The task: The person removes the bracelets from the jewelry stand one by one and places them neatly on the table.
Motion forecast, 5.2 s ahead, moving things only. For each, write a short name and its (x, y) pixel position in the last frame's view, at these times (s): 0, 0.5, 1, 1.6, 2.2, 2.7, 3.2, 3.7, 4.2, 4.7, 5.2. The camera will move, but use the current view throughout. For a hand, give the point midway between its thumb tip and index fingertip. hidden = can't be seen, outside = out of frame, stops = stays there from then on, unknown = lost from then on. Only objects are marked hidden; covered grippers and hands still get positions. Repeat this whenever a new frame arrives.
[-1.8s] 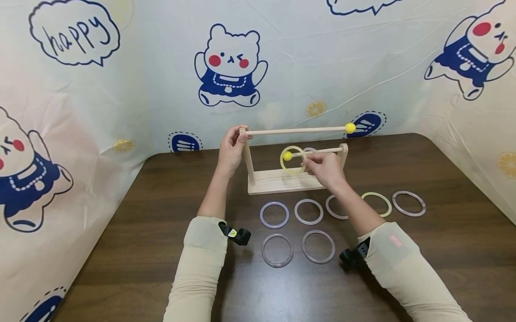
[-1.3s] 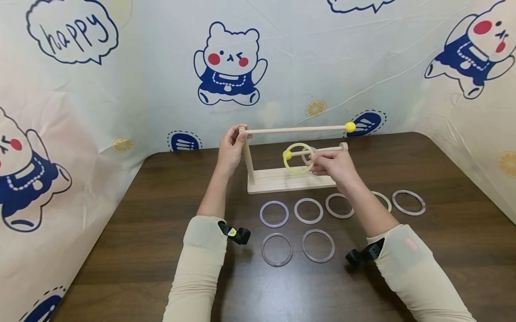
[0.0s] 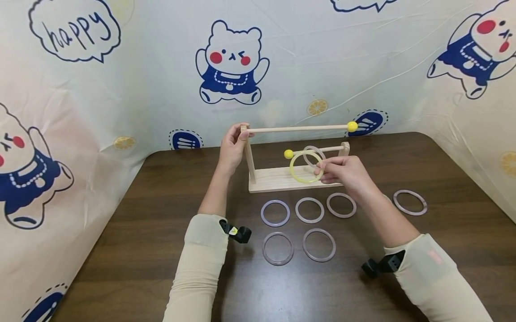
yellow bracelet: (306, 167) (310, 174) (315, 183) (327, 189) (338, 196) (346, 207) (351, 217) (356, 229) (359, 238) stops
right hand: (312, 166) (316, 171) (321, 181) (333, 185) (345, 192) (353, 202) (355, 210) (359, 220) (361, 228) (360, 231) (361, 233)

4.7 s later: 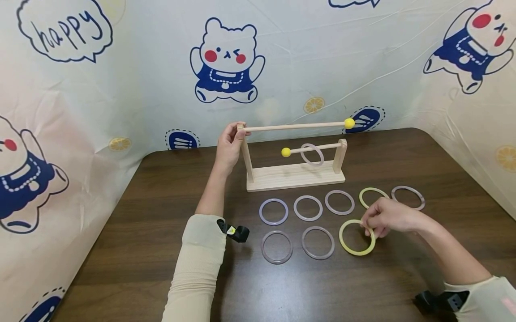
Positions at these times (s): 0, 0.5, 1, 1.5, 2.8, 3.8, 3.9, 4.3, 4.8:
right hand: (358, 228) (359, 230) (362, 231) (362, 231) (359, 228) (349, 219) (347, 218) (345, 214) (338, 205)

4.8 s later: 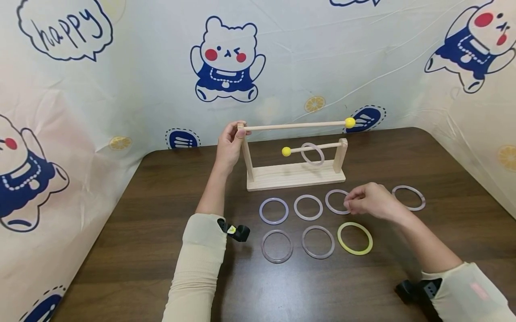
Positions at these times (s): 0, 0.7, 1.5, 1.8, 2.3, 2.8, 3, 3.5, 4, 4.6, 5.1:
pale pink bracelet: (313, 154) (313, 154) (313, 154) (313, 154) (313, 154) (312, 153) (311, 153) (310, 155) (306, 154) (298, 152) (289, 150)
right hand: (338, 204) (336, 193) (330, 181) (327, 175) (323, 166) (316, 158) (315, 157) (313, 157) (309, 156) (301, 153) (292, 151)

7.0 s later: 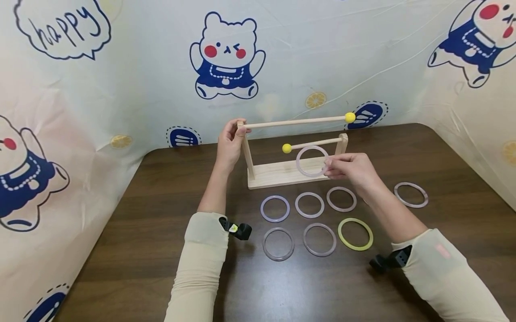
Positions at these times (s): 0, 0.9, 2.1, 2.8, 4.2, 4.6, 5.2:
pale pink bracelet: (313, 161) (327, 166) (346, 176) (360, 181) (379, 200) (384, 208) (392, 220)
right hand: (318, 162) (334, 167) (354, 178) (369, 183) (389, 204) (394, 209) (402, 219)

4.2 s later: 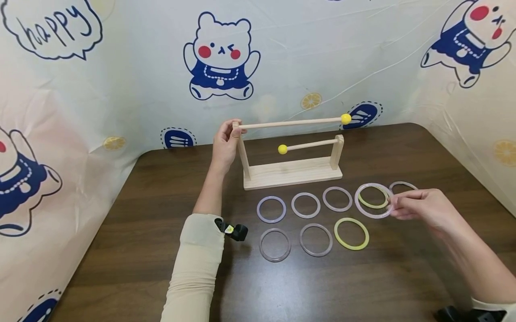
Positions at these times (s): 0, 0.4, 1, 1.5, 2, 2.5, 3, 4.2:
pale pink bracelet: (375, 200) (380, 207) (389, 220) (392, 229) stops
right hand: (385, 204) (391, 209) (399, 218) (401, 226) (402, 229) stops

